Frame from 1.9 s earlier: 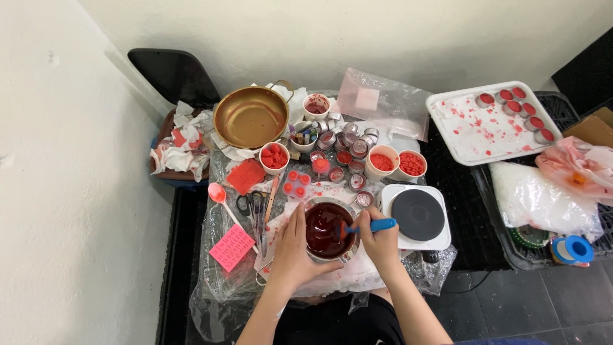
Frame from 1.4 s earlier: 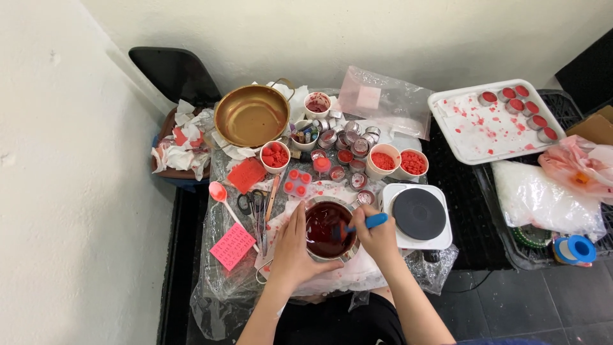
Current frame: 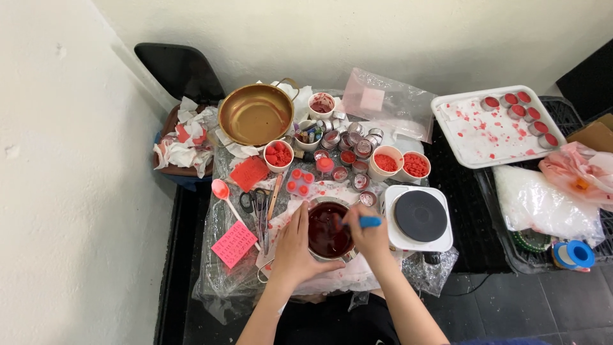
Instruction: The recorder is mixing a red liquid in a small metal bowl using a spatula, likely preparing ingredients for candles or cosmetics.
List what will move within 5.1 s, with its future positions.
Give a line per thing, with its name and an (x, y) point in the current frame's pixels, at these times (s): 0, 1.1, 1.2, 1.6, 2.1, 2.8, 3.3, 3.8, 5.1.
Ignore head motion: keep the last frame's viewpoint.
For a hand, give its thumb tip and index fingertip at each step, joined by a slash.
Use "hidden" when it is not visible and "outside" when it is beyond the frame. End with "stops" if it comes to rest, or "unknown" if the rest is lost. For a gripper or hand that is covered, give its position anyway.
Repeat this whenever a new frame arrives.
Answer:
blue silicone spatula: (356, 222) (369, 222) (369, 226) (359, 217) (328, 216) (356, 209) (370, 235) (362, 232) (367, 234)
left hand: (342, 270)/(302, 201) (340, 271)/(302, 203) (341, 272)/(302, 203) (339, 272)/(309, 200) (329, 271)/(313, 196) (332, 269)/(309, 197) (334, 269)/(306, 199) (336, 274)/(309, 201) (336, 276)/(307, 204)
right hand: (351, 209)/(349, 219) (359, 217)/(360, 217) (358, 228)/(363, 220) (351, 217)/(355, 213) (325, 219)/(326, 216) (352, 211)/(349, 209) (364, 226)/(358, 231) (358, 223)/(355, 225) (366, 217)/(360, 237)

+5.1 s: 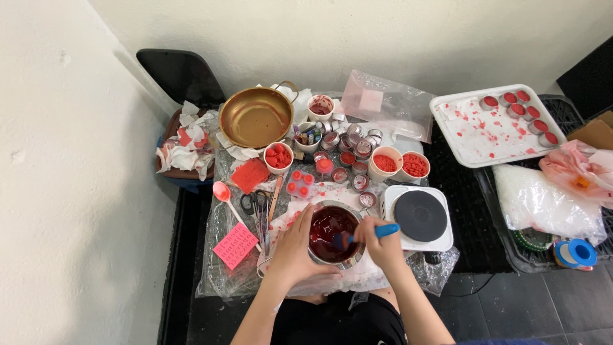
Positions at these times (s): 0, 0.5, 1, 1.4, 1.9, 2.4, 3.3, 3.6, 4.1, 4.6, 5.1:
right hand: (366, 218)/(360, 237) (362, 218)/(360, 239) (356, 218)/(353, 234) (368, 212)/(361, 231) (366, 212)/(359, 233) (359, 212)/(355, 234) (368, 207)/(361, 227) (363, 207)/(358, 224) (362, 211)/(358, 231) (354, 216)/(352, 237) (345, 221)/(349, 237)

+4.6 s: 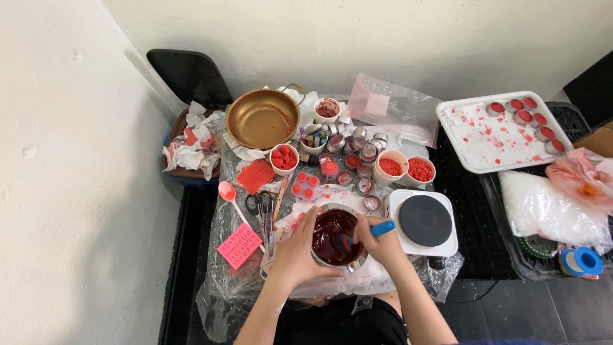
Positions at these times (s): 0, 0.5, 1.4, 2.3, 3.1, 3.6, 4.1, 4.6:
blue silicone spatula: (367, 234) (363, 231) (368, 223) (361, 215) (349, 218) (373, 222) (364, 248) (372, 238)
right hand: (359, 217)/(357, 239) (351, 222)/(354, 238) (357, 208)/(357, 225) (351, 214)/(355, 213) (344, 222)/(342, 219) (367, 219)/(366, 223) (351, 238)/(352, 246) (368, 222)/(360, 238)

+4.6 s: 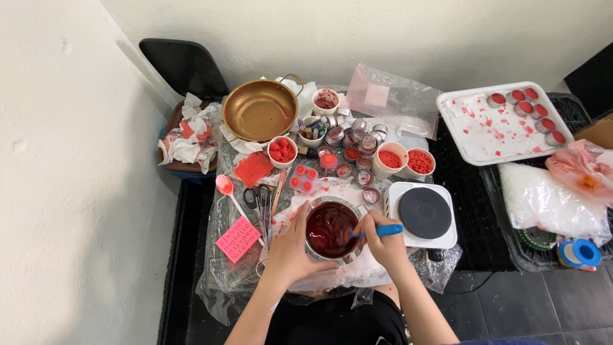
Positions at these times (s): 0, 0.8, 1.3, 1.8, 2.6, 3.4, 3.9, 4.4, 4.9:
blue silicone spatula: (372, 232) (368, 231) (361, 232) (361, 228) (366, 222) (362, 221) (363, 218) (370, 222) (345, 208)
right hand: (367, 216)/(359, 232) (360, 216)/(358, 232) (350, 220)/(350, 233) (350, 215)/(349, 228) (355, 208)/(353, 221) (351, 206)/(350, 217) (353, 202)/(351, 214) (357, 220)/(367, 221) (336, 211)/(342, 211)

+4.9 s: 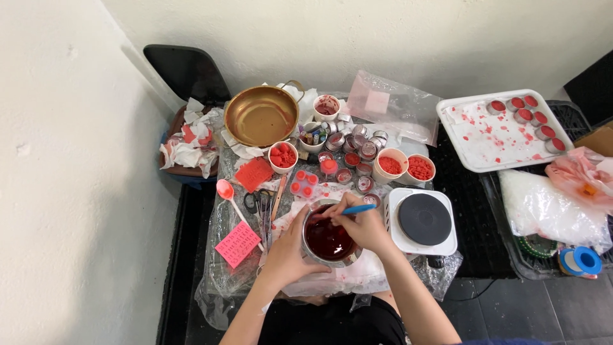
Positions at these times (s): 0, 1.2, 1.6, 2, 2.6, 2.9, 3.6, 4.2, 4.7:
blue silicone spatula: (345, 212) (360, 216) (366, 235) (365, 232) (372, 242) (371, 243) (372, 242) (370, 244) (367, 246)
left hand: (330, 275)/(305, 206) (340, 276)/(315, 199) (341, 272)/(314, 198) (344, 272)/(312, 202) (337, 247)/(330, 241) (336, 243)/(328, 239) (337, 247)/(330, 240) (332, 242)/(327, 241) (332, 242)/(329, 240)
right hand: (335, 215)/(342, 215) (353, 215)/(354, 223) (354, 224)/(357, 245) (359, 222)/(355, 239) (371, 230)/(362, 248) (370, 232)/(363, 250) (373, 231)/(364, 249) (368, 235)/(363, 253) (366, 237)/(360, 254)

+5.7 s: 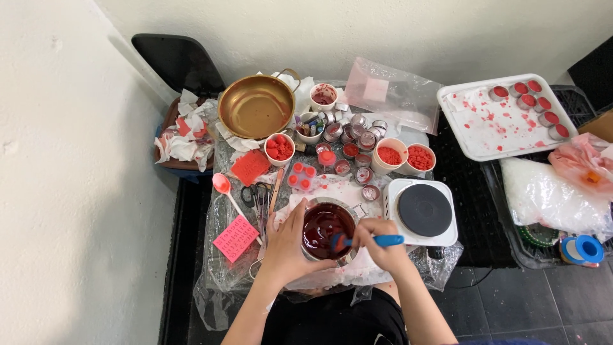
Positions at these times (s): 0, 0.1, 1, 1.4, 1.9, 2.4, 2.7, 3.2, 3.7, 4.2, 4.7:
blue silicone spatula: (369, 241) (369, 235) (361, 235) (364, 231) (366, 231) (361, 244) (357, 240) (354, 236) (354, 235) (351, 234) (349, 231)
left hand: (334, 271)/(301, 200) (335, 269)/(301, 200) (302, 249)/(295, 243) (305, 236)/(309, 225) (309, 237)/(312, 224) (301, 266)/(293, 243) (300, 263)/(290, 244) stops
right hand: (359, 229)/(358, 244) (359, 220)/(356, 231) (350, 223)/(350, 238) (357, 216)/(353, 228) (359, 216)/(354, 228) (348, 229)/(347, 240) (346, 224)/(343, 236) (343, 221)/(342, 232) (346, 218)/(344, 229) (343, 216)/(343, 229) (339, 214)/(338, 227)

